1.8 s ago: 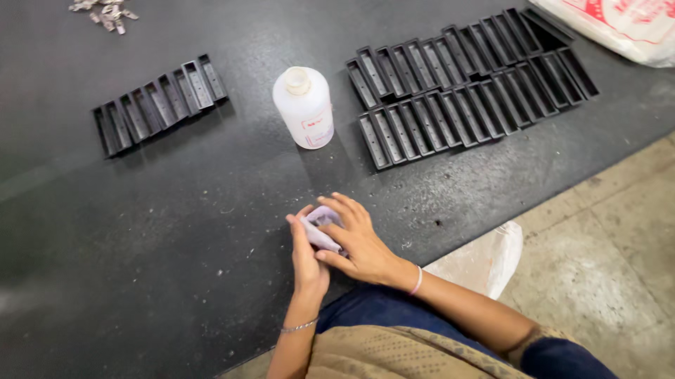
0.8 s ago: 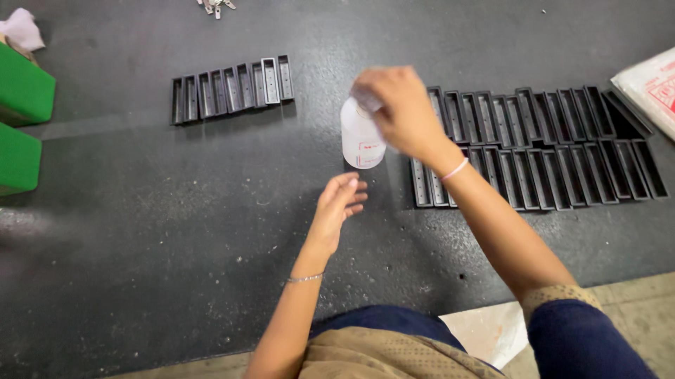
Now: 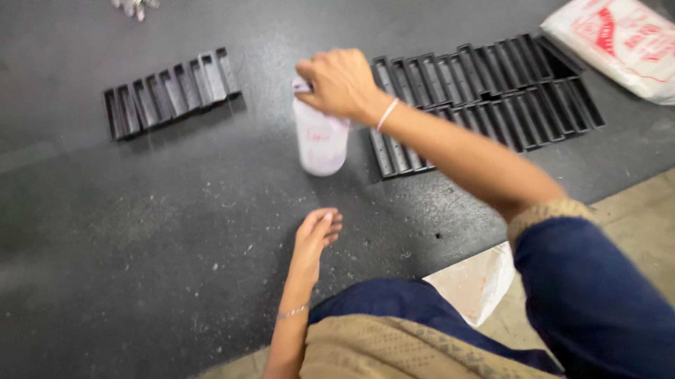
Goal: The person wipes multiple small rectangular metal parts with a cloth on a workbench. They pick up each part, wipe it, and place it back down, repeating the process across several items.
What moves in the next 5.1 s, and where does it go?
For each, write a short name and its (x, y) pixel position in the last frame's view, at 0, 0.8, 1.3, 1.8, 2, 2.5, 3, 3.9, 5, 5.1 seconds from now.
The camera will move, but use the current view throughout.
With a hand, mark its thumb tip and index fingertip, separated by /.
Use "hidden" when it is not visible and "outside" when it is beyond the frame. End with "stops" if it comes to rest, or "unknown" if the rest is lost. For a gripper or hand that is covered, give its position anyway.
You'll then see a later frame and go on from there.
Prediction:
pale purple cloth: (303, 85) (429, 202) (424, 201) (450, 219) (457, 216) (490, 202) (549, 165) (363, 206) (309, 222) (324, 190)
white plastic bottle: (321, 134) (421, 160) (413, 155) (452, 176) (435, 224) (427, 214) (497, 185) (488, 187) stops
black rectangular metal part: (383, 154) (383, 154) (383, 154) (383, 154) (372, 148) (287, 214) (277, 218) (298, 224) (302, 209) (293, 232)
left hand: (327, 219)/(334, 214) (327, 191)/(332, 188) (351, 167)/(348, 165) (407, 134)/(387, 132) (386, 156)/(376, 154) (287, 230)/(281, 229) (304, 234)/(282, 217) (321, 232)/(300, 218) (319, 237)/(283, 217) (320, 234)/(281, 215)
right hand: (295, 91)/(315, 78) (396, 190)/(391, 202) (400, 189)/(395, 200) (416, 197)/(410, 207) (420, 212)/(412, 221) (468, 179)/(480, 181) (516, 161)/(537, 161) (357, 190)/(350, 179) (324, 233)/(302, 214) (337, 206)/(315, 188)

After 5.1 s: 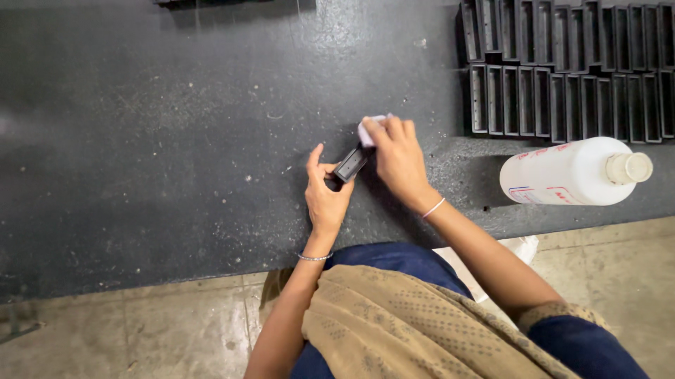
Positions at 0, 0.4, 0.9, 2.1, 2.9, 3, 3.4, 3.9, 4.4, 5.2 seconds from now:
pale purple cloth: (370, 130) (350, 177) (381, 131) (371, 134) (410, 173) (431, 172) (437, 178) (439, 180) (424, 187) (438, 185)
black rectangular metal part: (353, 163) (362, 149) (357, 158) (349, 161) (353, 148) (353, 148) (336, 139) (279, 115) (286, 114) (286, 114)
black rectangular metal part: (479, 99) (479, 99) (479, 99) (479, 99) (479, 99) (479, 99) (479, 99) (479, 99) (479, 99) (408, 145)
left hand: (350, 175)/(318, 144) (345, 173)/(315, 144) (346, 172)/(335, 155) (346, 170)/(313, 140) (341, 166)/(310, 139) (340, 167)/(310, 140) (325, 157)/(299, 136) (277, 140)/(233, 124) (361, 139)/(354, 115) (370, 175)/(370, 165)
right hand: (379, 150)/(362, 125) (371, 184)/(346, 168) (391, 148)/(373, 130) (383, 153)/(361, 136) (414, 174)/(407, 156) (431, 172)/(428, 153) (439, 176)/(437, 158) (440, 178)/(439, 162) (427, 187)/(425, 171) (441, 183)/(441, 165)

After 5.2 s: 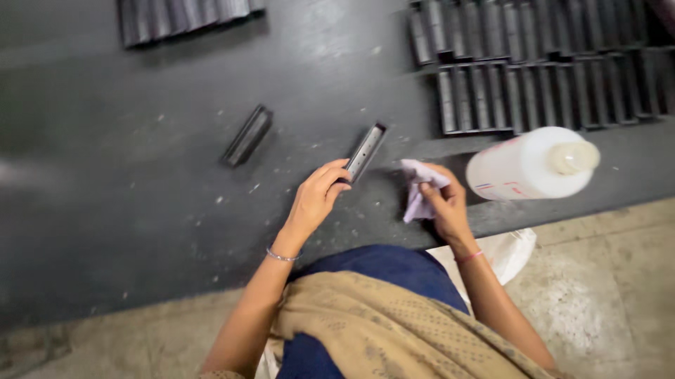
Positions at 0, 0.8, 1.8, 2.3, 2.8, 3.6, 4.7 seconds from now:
pale purple cloth: (420, 187) (371, 134) (367, 128) (373, 146) (391, 128) (365, 153) (419, 163)
black rectangular metal part: (365, 153) (344, 171) (346, 171) (344, 176) (349, 168) (339, 177) (296, 148)
left hand: (348, 185)/(346, 175) (347, 189)/(334, 177) (348, 189)/(337, 179) (347, 191)/(335, 182) (347, 188)/(335, 179) (343, 190)/(310, 158) (295, 165)/(287, 160)
right hand: (422, 185)/(421, 167) (381, 140)/(373, 119) (381, 141)/(368, 126) (382, 170)/(367, 147) (405, 141)/(393, 122) (383, 170)/(363, 152) (422, 161)/(424, 147)

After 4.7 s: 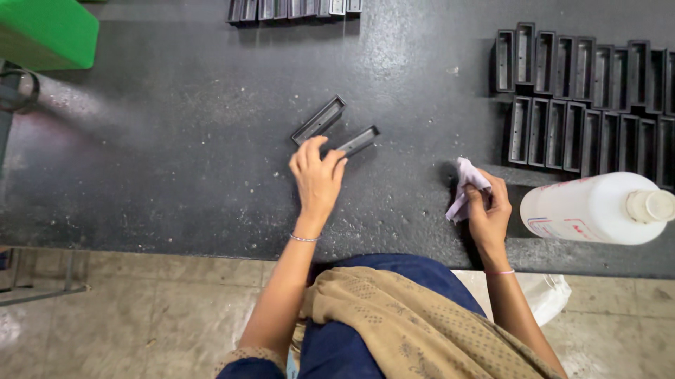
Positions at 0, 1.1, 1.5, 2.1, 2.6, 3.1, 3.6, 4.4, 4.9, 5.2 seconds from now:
pale purple cloth: (466, 187) (445, 193) (439, 199) (435, 210) (441, 212) (454, 193) (458, 194) (412, 141) (361, 176) (416, 140)
black rectangular metal part: (355, 143) (279, 99) stops
black rectangular metal part: (519, 131) (519, 131) (502, 129) (498, 114) (497, 111) (368, 135) (353, 141) (345, 138) stops
black rectangular metal part: (538, 133) (538, 133) (538, 133) (524, 128) (514, 120) (383, 144) (375, 154) (386, 166) (397, 159) (386, 168)
left hand: (345, 161)/(339, 155) (363, 109)/(358, 85) (492, 150)/(478, 128) (508, 148)/(479, 133) (495, 144)/(483, 135) (370, 160)/(365, 147) (340, 156)/(348, 146) (377, 183)/(365, 158) (373, 186)/(351, 152) (376, 184)/(353, 152)
right hand: (469, 186)/(475, 173) (452, 200)/(454, 183) (442, 198)/(445, 182) (439, 201)/(444, 184) (449, 201)/(451, 187) (461, 193)/(460, 179) (464, 196)/(464, 180) (421, 146)/(415, 127) (374, 197)/(362, 179) (419, 163)/(412, 141)

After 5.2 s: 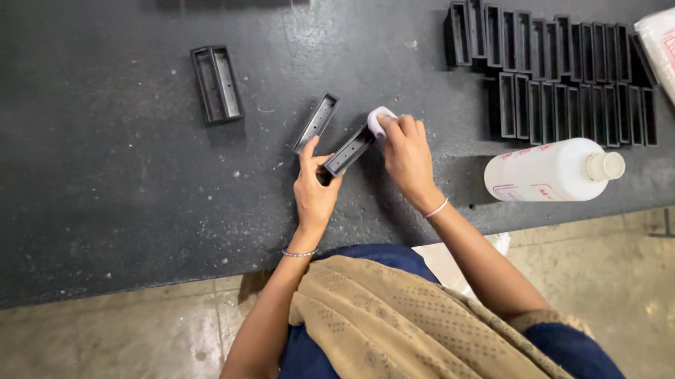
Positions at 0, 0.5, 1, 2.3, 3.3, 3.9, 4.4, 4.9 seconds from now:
pale purple cloth: (380, 120) (368, 127) (323, 180) (404, 171) (413, 168) (416, 162) stops
black rectangular metal part: (350, 151) (342, 159) (346, 148) (344, 159) (351, 151) (373, 164) stops
left hand: (340, 169)/(313, 138) (337, 170)/(313, 138) (332, 173)/(305, 140) (318, 171)/(313, 154) (334, 170)/(322, 151) (353, 184)/(344, 158) (305, 144)/(284, 125) (306, 147)/(292, 128)
right hand: (384, 143)/(376, 121) (375, 152)/(364, 130) (336, 194)/(319, 178) (409, 170)/(406, 157) (417, 168)/(415, 154) (420, 163)/(418, 148) stops

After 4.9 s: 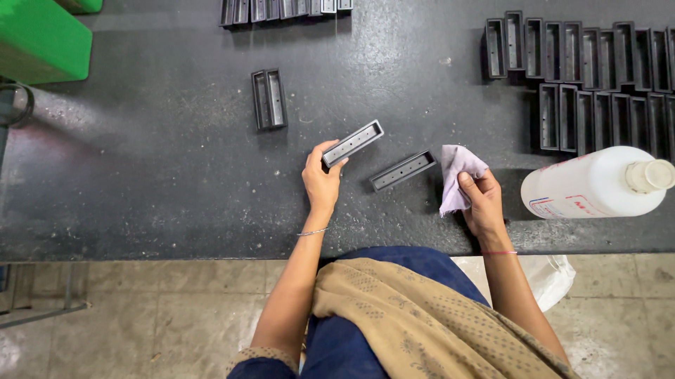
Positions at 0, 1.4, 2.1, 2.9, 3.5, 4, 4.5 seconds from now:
pale purple cloth: (458, 176) (356, 131) (353, 136) (453, 127) (364, 115) (353, 124) (367, 120)
black rectangular metal part: (352, 143) (339, 147) (341, 150) (352, 145) (347, 144) stops
left hand: (346, 158)/(334, 140) (344, 350)/(346, 350) (355, 365)/(355, 366) (351, 164)/(338, 142) (353, 156)/(326, 134) (352, 153)/(316, 125) (353, 155)/(316, 126)
right hand: (462, 175)/(461, 161) (364, 140)/(351, 118) (361, 141)/(350, 127) (450, 125)/(444, 108) (371, 125)/(366, 108) (365, 138)/(356, 123) (373, 138)/(367, 123)

